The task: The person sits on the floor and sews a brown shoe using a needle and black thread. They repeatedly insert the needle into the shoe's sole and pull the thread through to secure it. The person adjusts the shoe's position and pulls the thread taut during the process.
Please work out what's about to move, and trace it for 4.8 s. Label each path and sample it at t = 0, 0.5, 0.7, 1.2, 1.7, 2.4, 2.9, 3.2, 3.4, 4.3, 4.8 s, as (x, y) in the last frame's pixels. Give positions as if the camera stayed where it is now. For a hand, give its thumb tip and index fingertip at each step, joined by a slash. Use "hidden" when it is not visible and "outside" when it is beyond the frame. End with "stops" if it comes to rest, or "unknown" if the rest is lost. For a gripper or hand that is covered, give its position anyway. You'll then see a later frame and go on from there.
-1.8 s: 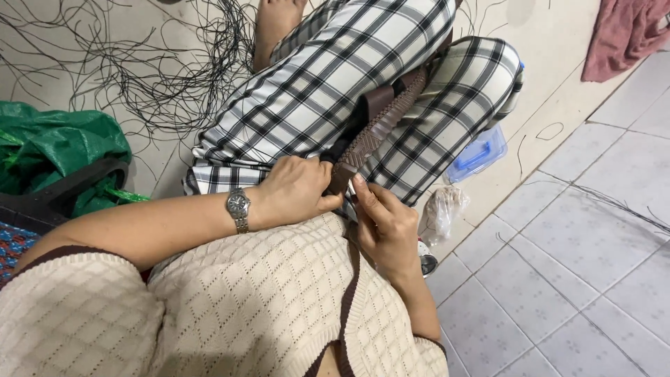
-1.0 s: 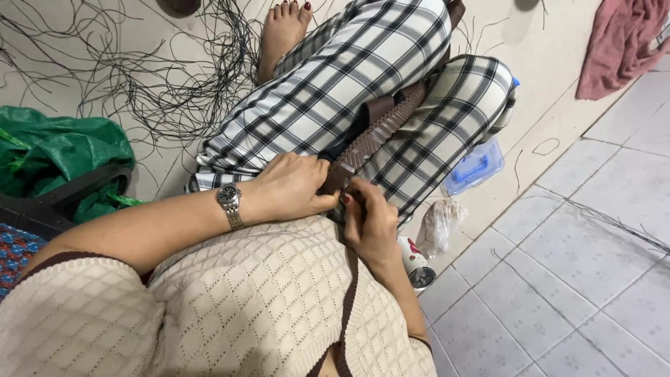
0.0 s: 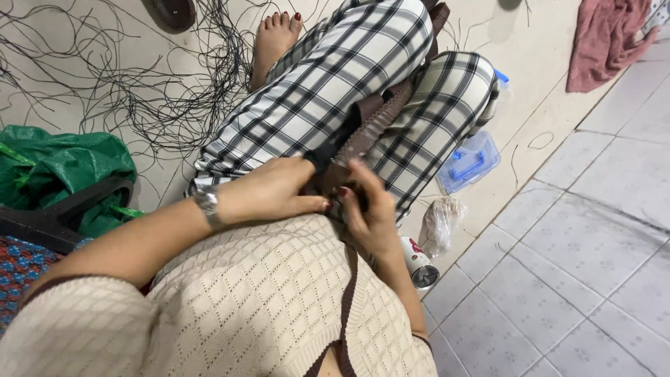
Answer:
brown sandal: (365, 134) (373, 139) (372, 137) (374, 136) (372, 153) (369, 135) (373, 135) (376, 138) (375, 140) (371, 147) (386, 151)
wooden-handled sewing awl: (357, 198) (370, 206) (366, 203) (358, 201) (357, 225) (393, 227) (375, 220) (384, 222) (386, 223) (427, 250) (510, 285)
black sewing thread: hidden hidden hidden hidden hidden (351, 205) (343, 206) (346, 207) (348, 204) (368, 230) (433, 239)
left hand: (318, 197)/(305, 182) (293, 181)/(295, 176) (285, 197)/(290, 191) (318, 196)/(328, 177) (335, 215)/(313, 194) (320, 185)/(314, 183) (331, 191)/(317, 186) (336, 194)/(322, 183) (341, 197)/(328, 173) (343, 209)/(335, 178) (335, 194)/(354, 146)
right hand: (347, 193)/(353, 165) (359, 202)/(369, 183) (357, 200)/(363, 183) (353, 198)/(353, 184) (356, 224)/(353, 205) (372, 223)/(376, 207) (351, 220)/(352, 220) (355, 225)/(359, 222) (357, 226)/(358, 225) (415, 241)/(429, 235) (552, 282)/(575, 280)

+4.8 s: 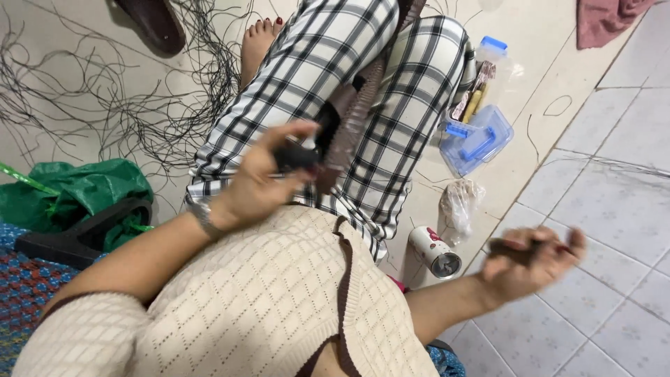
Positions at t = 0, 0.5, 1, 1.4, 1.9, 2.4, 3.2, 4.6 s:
brown sandal: (351, 124) (349, 128) (344, 117) (343, 114) (342, 111) stops
wooden-handled sewing awl: (515, 249) (432, 220) (347, 190) (340, 183) (327, 173) (339, 175) (327, 180) (582, 301)
left hand: (311, 177)/(315, 123) (340, 209)/(312, 115) (323, 188)/(301, 174) (320, 184)/(301, 176) (320, 184)/(299, 177) (285, 182)/(280, 169) (307, 180)/(286, 170) (290, 160)/(289, 136)
right hand: (558, 239)/(584, 234) (376, 203)/(373, 174) (346, 190)/(329, 165) (341, 183)/(320, 163) (332, 173)/(325, 138) (329, 174)/(334, 139) (323, 178)/(317, 162) (652, 328)/(666, 316)

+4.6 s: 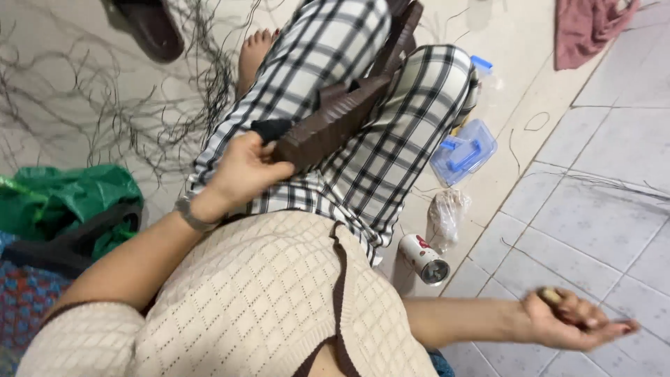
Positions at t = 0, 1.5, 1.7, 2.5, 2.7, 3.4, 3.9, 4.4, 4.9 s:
brown sandal: (333, 124) (358, 176) (402, 144) (377, 149) (374, 150) (368, 163) (369, 163) (367, 161) (378, 139)
wooden-handled sewing awl: (560, 304) (432, 197) (452, 140) (430, 144) (429, 196) (428, 200) (424, 201) (420, 199) (427, 201)
black sewing thread: hidden hidden hidden hidden (353, 159) (375, 176) (375, 174) (374, 173) (358, 166)
left hand: (286, 172)/(285, 150) (451, 121)/(439, 123) (410, 178)/(406, 180) unknown
right hand: (622, 326)/(633, 315) (442, 173)/(443, 166) (429, 136)/(435, 127) (411, 134)/(431, 106) (418, 195)/(413, 162) (418, 204)/(403, 175) (413, 205)/(403, 174) (415, 208)/(404, 176) (405, 147)/(425, 93)

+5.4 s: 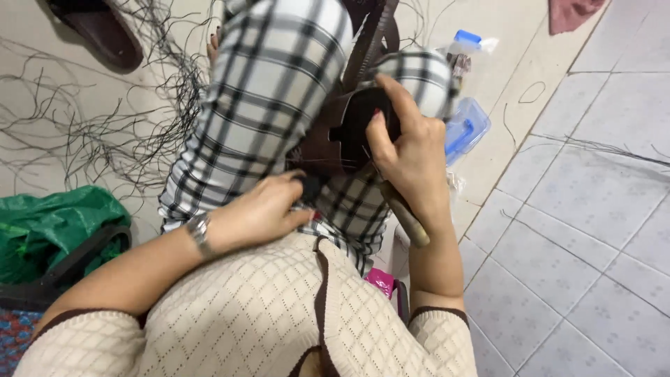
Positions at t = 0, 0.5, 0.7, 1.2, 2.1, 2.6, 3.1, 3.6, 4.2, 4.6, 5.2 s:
brown sandal: (345, 134) (346, 141) (346, 141) (348, 145) (349, 149) (354, 150) (343, 146) (347, 146) (338, 128) (338, 128) (347, 142)
wooden-handled sewing awl: (403, 213) (368, 190) (366, 191) (362, 190) (401, 217) (407, 208) (594, 271) (375, 208) (330, 235) (394, 190) (397, 195)
black sewing thread: (327, 163) (341, 170) (342, 171) (340, 174) (358, 200) (359, 193) (337, 163) (344, 185) (319, 203) (293, 142) hidden
left hand: (309, 220)/(295, 214) (329, 176)/(307, 182) (326, 180)/(307, 183) (318, 185)/(328, 170) (338, 175)/(345, 145) (327, 183)/(328, 177) (49, 3)/outside (337, 170)/(312, 167) (341, 177)/(313, 173) (70, 59)/(49, 38) (345, 174)/(350, 139)
right hand: (374, 121)/(370, 79) (362, 196)/(365, 180) (363, 193)/(367, 183) (362, 188)/(361, 177) (368, 223)/(374, 219) (385, 207)/(377, 202) (656, 270)/(669, 266) (348, 195)/(351, 193) (323, 237)/(316, 234) (381, 193)/(363, 164) (388, 199)/(366, 160)

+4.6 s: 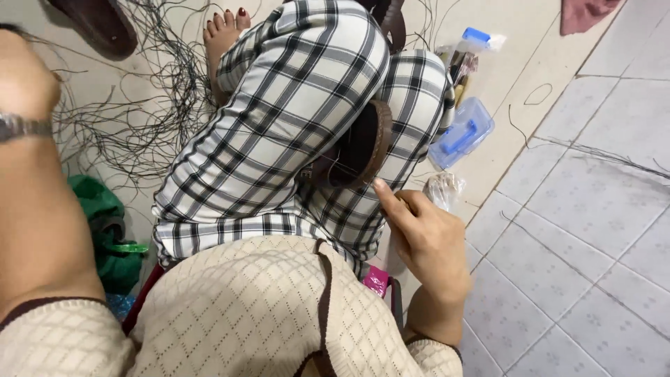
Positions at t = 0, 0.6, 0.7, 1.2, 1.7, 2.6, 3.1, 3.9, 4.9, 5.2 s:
brown sandal: (356, 150) (361, 157) (364, 157) (360, 155) (364, 154) (362, 157) (367, 162) (359, 158) stops
wooden-handled sewing awl: (405, 206) (407, 211) (407, 213) (395, 196) (387, 194) (412, 228) (424, 215) (535, 240) (370, 258) (411, 203)
black sewing thread: (298, 143) hidden hidden hidden (358, 184) (371, 204) (381, 202) (340, 178) (324, 206) (318, 158)
left hand: (69, 47)/(47, 23) (355, 186)/(364, 152) (360, 183)/(357, 163) (362, 167)/(368, 144) (335, 216)/(330, 204) (347, 188)/(353, 171) (350, 189)/(356, 175) (293, 140)/(307, 117) (259, 105)/(246, 95) (110, 49)/(68, 46)
right hand: (392, 209)/(378, 181) (399, 216)/(382, 177) (399, 222)/(385, 178) (390, 213)/(376, 174) (387, 197)/(389, 186) (378, 222)/(383, 216) (401, 212)/(399, 208) (557, 231)/(595, 229) (382, 264)/(362, 250) (397, 203)/(382, 177)

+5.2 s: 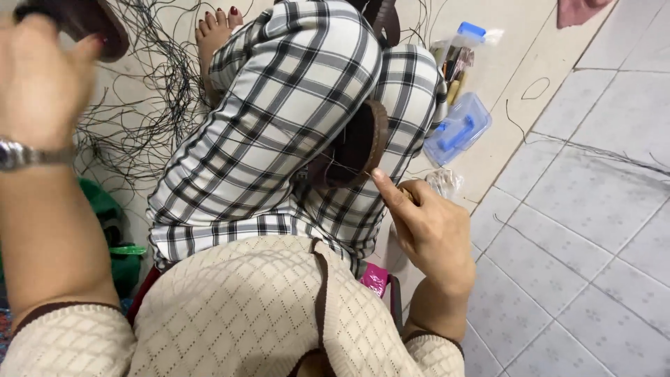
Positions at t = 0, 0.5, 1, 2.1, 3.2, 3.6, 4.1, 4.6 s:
brown sandal: (351, 149) (350, 153) (352, 157) (354, 154) (350, 153) (350, 153) (369, 139) (359, 135)
wooden-handled sewing awl: (406, 196) (407, 199) (394, 188) (409, 226) (364, 213) (566, 246) (495, 206) (389, 146)
black sewing thread: (314, 155) hidden hidden (374, 194) (338, 205) (337, 169) hidden hidden
left hand: (99, 51)/(57, 49) (354, 176)/(356, 148) (358, 177)/(358, 145) (333, 197)/(350, 179) (326, 204)/(326, 197) (114, 41)/(94, 47) (316, 194)/(301, 197) (326, 183)/(308, 186)
right hand: (393, 197)/(375, 171) (399, 218)/(381, 169) (392, 195)/(374, 172) (423, 234)/(393, 199) (350, 207)/(348, 195) (617, 244)/(631, 242) (398, 123)/(416, 78) (384, 136)/(403, 96)

